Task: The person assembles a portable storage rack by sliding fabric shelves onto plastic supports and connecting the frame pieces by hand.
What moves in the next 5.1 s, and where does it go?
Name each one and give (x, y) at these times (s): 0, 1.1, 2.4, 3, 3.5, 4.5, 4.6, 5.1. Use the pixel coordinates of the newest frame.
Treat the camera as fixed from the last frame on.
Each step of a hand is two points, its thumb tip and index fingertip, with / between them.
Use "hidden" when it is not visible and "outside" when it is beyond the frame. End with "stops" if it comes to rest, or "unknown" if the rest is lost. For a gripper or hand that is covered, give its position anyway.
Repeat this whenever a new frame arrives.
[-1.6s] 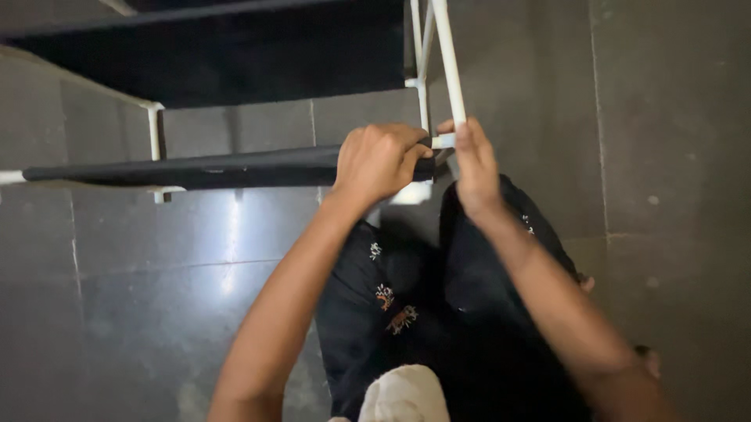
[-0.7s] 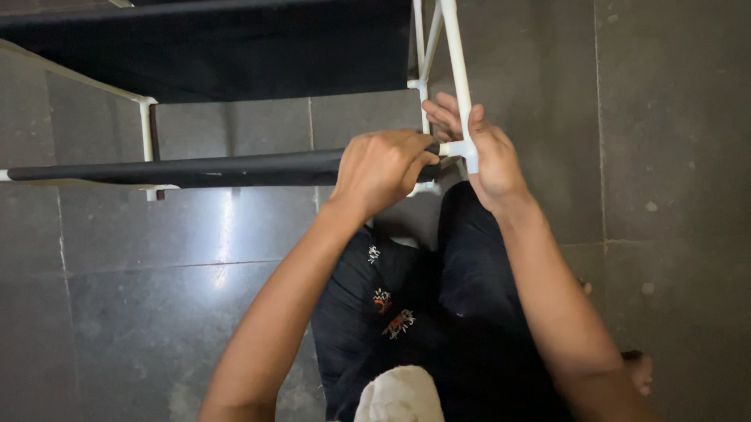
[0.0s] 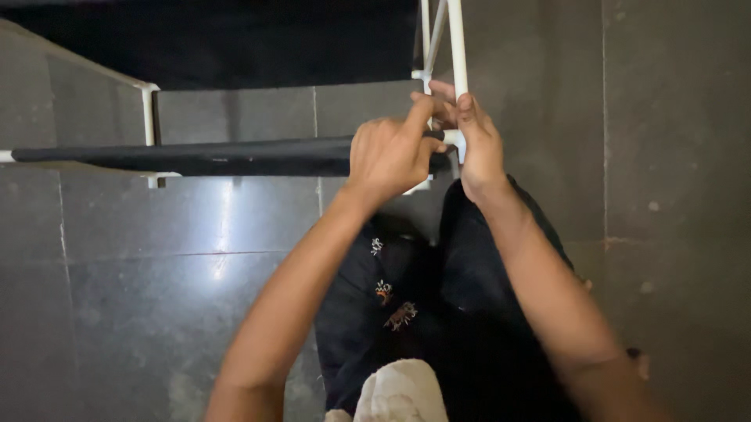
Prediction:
white plastic rack with black fabric shelves: (264, 154) (252, 145) (241, 114) (232, 107) (230, 109) (269, 122) (270, 120) (261, 121)
left hand: (439, 141)/(428, 108) (407, 177)/(371, 171) (356, 154)/(350, 169) (351, 148)/(337, 141) (352, 141)/(343, 140) (365, 145)/(367, 148) (364, 145)/(363, 145) (360, 144)/(359, 151)
right hand: (469, 92)/(433, 82) (423, 172)/(410, 157) (412, 141)/(404, 135) (401, 119)/(396, 118) (406, 121)/(400, 123) (422, 144)/(428, 142) (423, 154)/(419, 149) (413, 153)/(410, 152)

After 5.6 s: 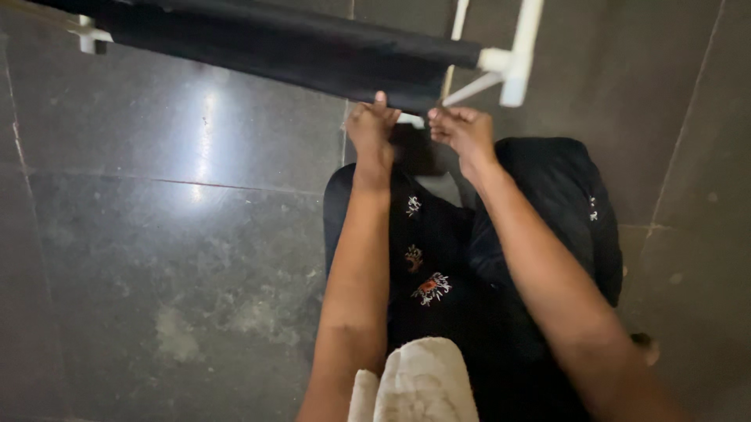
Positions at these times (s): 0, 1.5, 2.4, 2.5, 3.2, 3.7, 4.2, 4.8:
white plastic rack with black fabric shelves: (276, 47) (268, 40) (262, 39) (261, 37) (247, 23) (249, 22) (252, 25) (247, 20)
left hand: (378, 92)/(376, 104) (370, 94)/(378, 97) (417, 93)/(415, 98) (417, 92)/(414, 97) (409, 78)/(402, 91) (416, 77)/(408, 92) (423, 81)/(414, 90) (419, 85)/(408, 95)
right hand: (439, 112)/(439, 114) (440, 102)/(440, 99) (447, 99)/(459, 81) (442, 99)/(446, 91) (447, 91)/(446, 83) (452, 89)/(451, 79) stops

